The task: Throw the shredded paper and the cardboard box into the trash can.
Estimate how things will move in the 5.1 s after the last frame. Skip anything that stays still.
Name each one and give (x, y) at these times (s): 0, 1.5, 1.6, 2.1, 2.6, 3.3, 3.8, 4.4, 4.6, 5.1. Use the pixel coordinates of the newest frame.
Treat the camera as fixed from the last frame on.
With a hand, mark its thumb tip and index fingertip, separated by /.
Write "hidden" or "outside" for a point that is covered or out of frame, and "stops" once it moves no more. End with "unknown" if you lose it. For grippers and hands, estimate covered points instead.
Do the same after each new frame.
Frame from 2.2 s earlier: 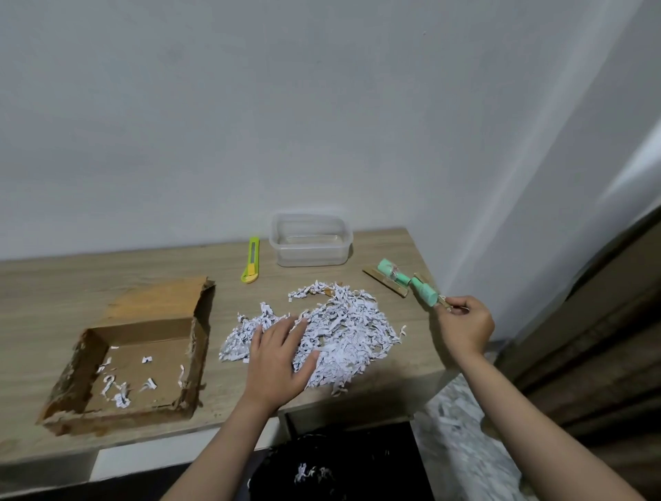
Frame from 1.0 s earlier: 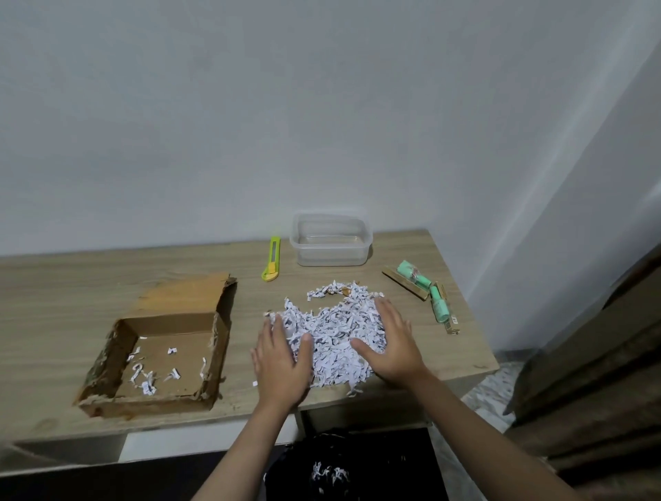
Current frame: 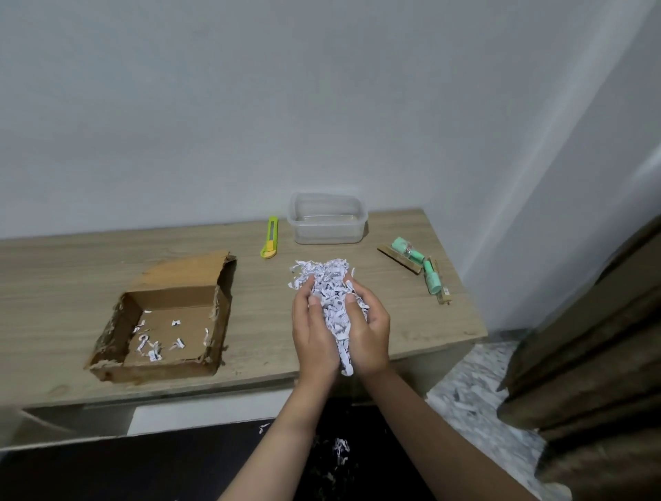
pile of shredded white paper: (333, 308) (342, 474) (332, 466) stops
small clump of paper shreds: (328, 268) (328, 268) (328, 268) (328, 268) (328, 268) (320, 288) (339, 317) (342, 410) hidden hidden
left hand: (312, 296)/(314, 277) (320, 438)/(321, 422) (315, 437)/(316, 424) (284, 425)/(295, 430) (295, 328)/(288, 312) (287, 316)/(281, 300) (288, 317)/(281, 300) (280, 346)/(279, 319) stops
right hand: (344, 294)/(343, 279) (349, 438)/(349, 433) (350, 440)/(349, 435) (349, 418)/(346, 407) (318, 337)/(334, 306) (308, 281)/(313, 284) (326, 305)/(341, 320) (323, 393)/(337, 424) (321, 398)/(326, 421) (360, 380)/(345, 385)

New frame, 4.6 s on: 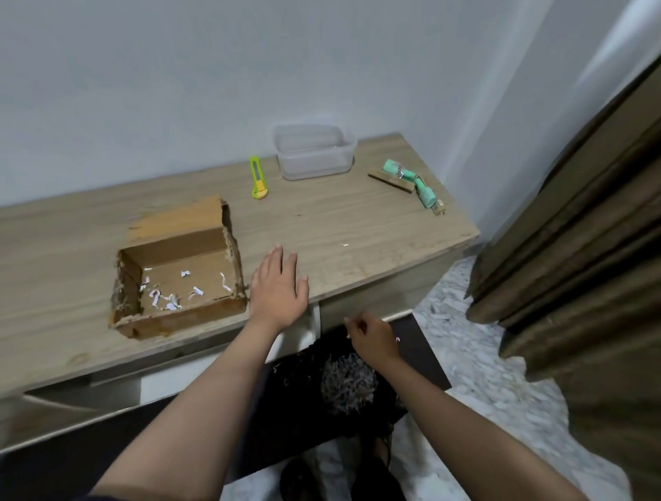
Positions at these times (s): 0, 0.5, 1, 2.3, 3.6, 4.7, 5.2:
brown cardboard box: (180, 277) (180, 277) (180, 277) (180, 277) (203, 268) (215, 275) (297, 271)
left hand: (302, 275)/(291, 256) (304, 276)/(293, 257) (302, 276)/(293, 259) (282, 293)/(288, 280) (153, 316)/(107, 275) (159, 325)/(138, 296) (279, 339)/(254, 306)
right hand: (345, 316)/(353, 334) (382, 291)/(371, 296) (341, 245)/(344, 241) (332, 301)/(331, 304) (232, 210)/(226, 215) (210, 280)/(223, 251) (336, 282)/(340, 253)

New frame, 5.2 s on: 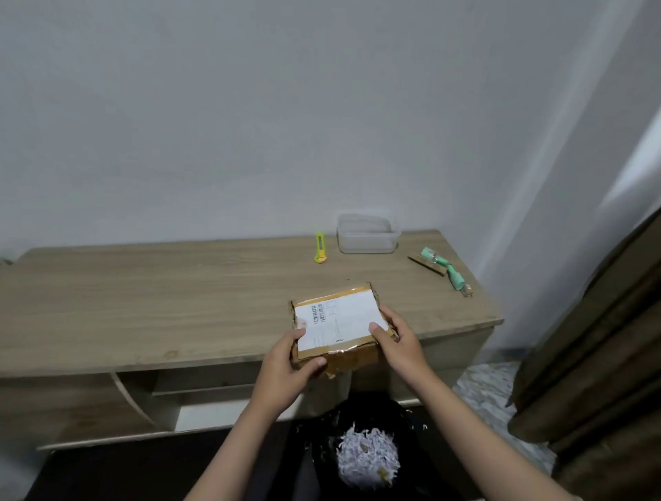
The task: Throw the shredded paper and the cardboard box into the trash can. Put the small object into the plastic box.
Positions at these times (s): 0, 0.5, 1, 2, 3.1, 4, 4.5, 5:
brown cardboard box: (339, 325) (396, 400) (383, 428) (365, 447) (365, 447) hidden hidden hidden
mint green item on cardboard strip: (456, 279) (456, 279) (456, 279) (456, 279) (456, 249) (428, 247) (410, 206) (367, 216)
mint green item on cardboard strip: (431, 259) (431, 259) (431, 259) (431, 259) (431, 259) (423, 259) (405, 217) (366, 225)
left hand: (322, 362)/(308, 333) (412, 453)/(388, 415) (386, 451)/(362, 414) (391, 361)/(385, 344) (386, 288)/(365, 274) stops
right hand: (372, 324)/(378, 305) (457, 408)/(459, 386) (428, 412)/(436, 395) (425, 350)/(421, 337) (456, 256)/(458, 243) (422, 268)/(428, 245) (399, 224)/(409, 201) (368, 233)/(361, 215)

